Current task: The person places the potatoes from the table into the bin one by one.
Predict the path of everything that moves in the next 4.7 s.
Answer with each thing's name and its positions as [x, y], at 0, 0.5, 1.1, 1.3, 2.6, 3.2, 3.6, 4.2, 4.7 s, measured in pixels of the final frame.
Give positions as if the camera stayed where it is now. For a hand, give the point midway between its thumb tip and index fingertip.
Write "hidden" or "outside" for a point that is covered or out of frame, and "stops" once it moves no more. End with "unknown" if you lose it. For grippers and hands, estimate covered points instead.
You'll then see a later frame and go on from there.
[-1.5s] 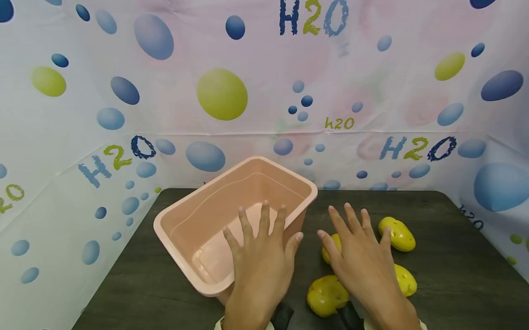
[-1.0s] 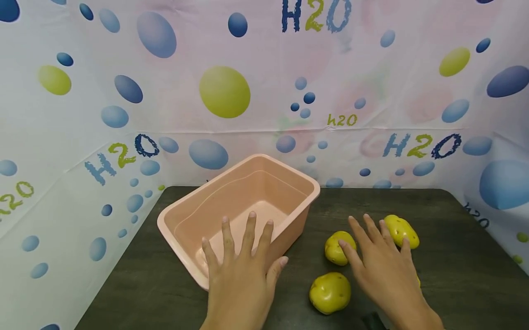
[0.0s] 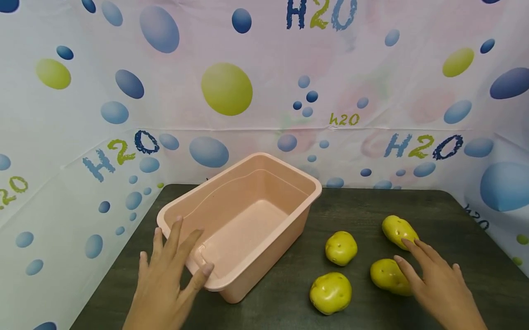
yellow potato: [392, 277] [392, 277] [392, 277] [392, 277] [391, 276] [391, 273] [384, 272] [365, 258] [333, 231]
left hand: [208, 245] [179, 228] stops
right hand: [400, 248] [404, 256] [391, 267] [386, 269] [380, 270] [381, 265] [376, 264] [357, 250] [324, 225]

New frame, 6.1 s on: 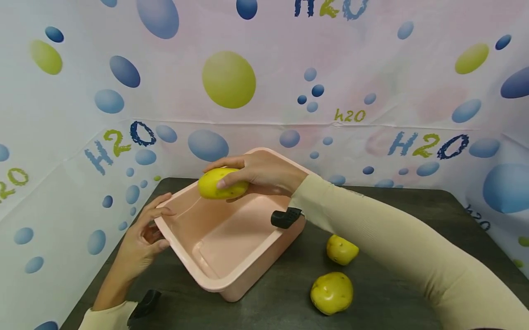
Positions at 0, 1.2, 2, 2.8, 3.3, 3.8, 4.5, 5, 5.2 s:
yellow potato: [222, 183] [195, 223] [247, 251] stops
right hand: [209, 181] [180, 225] [194, 220] [242, 198] [291, 191] [353, 191] [398, 205] [403, 212] [401, 215]

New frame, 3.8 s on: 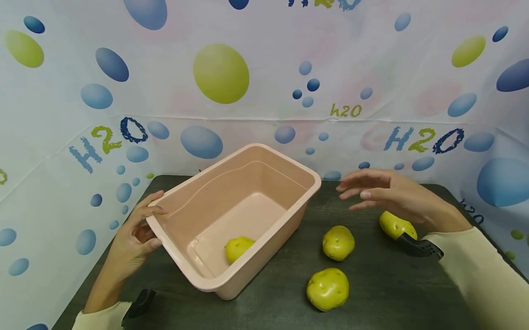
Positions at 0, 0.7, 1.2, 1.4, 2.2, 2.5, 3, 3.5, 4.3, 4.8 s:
yellow potato: [398, 227] [398, 227] [398, 227] [398, 227] [396, 225] [395, 224] [395, 224] [395, 221] [390, 215] [386, 209]
right hand: [349, 187] [394, 201] [399, 208] [397, 211] [390, 218] [388, 219] [386, 219] [387, 211] [383, 203] [380, 197]

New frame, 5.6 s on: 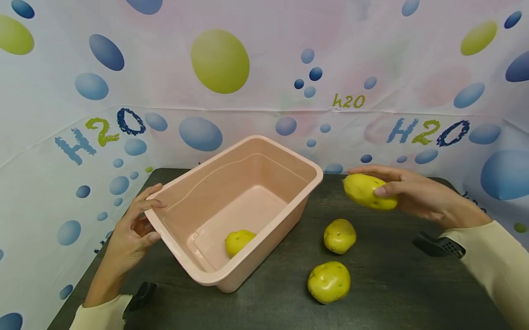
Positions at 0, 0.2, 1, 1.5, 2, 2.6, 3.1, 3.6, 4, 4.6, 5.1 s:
yellow potato: [370, 191] [360, 187] [281, 174] [240, 174] [212, 181] [206, 207] [218, 246] stops
right hand: [362, 180] [351, 176] [267, 166] [223, 168] [195, 178] [187, 210] [189, 205] [199, 194] [221, 185] [292, 179] [337, 189]

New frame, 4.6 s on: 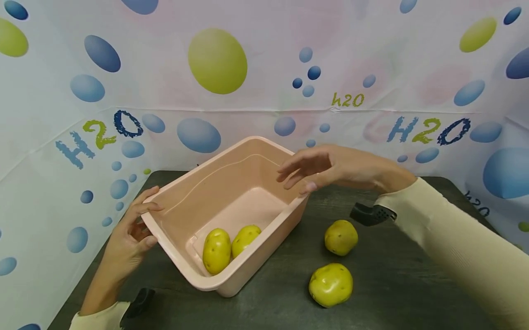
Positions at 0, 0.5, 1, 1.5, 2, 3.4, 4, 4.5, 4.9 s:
yellow potato: [341, 237] [341, 237] [341, 237] [341, 237] [341, 236] [355, 242] [361, 234] [364, 231] [364, 226]
right hand: [289, 180] [335, 190] [343, 201] [346, 216] [337, 227] [345, 240] [350, 231] [354, 226] [354, 219]

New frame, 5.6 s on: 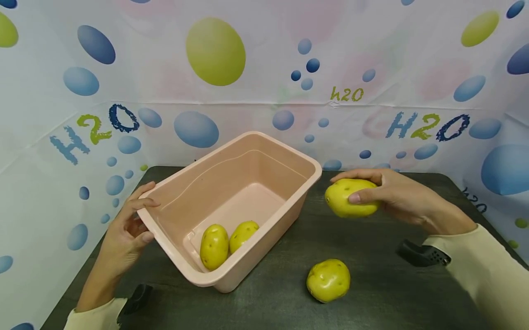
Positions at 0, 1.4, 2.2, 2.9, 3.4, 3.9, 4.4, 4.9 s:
yellow potato: [352, 197] [265, 157] [227, 162] [216, 187] [220, 222] stops
right hand: [339, 189] [251, 150] [216, 158] [207, 179] [209, 178] [224, 175] [270, 193] [316, 221]

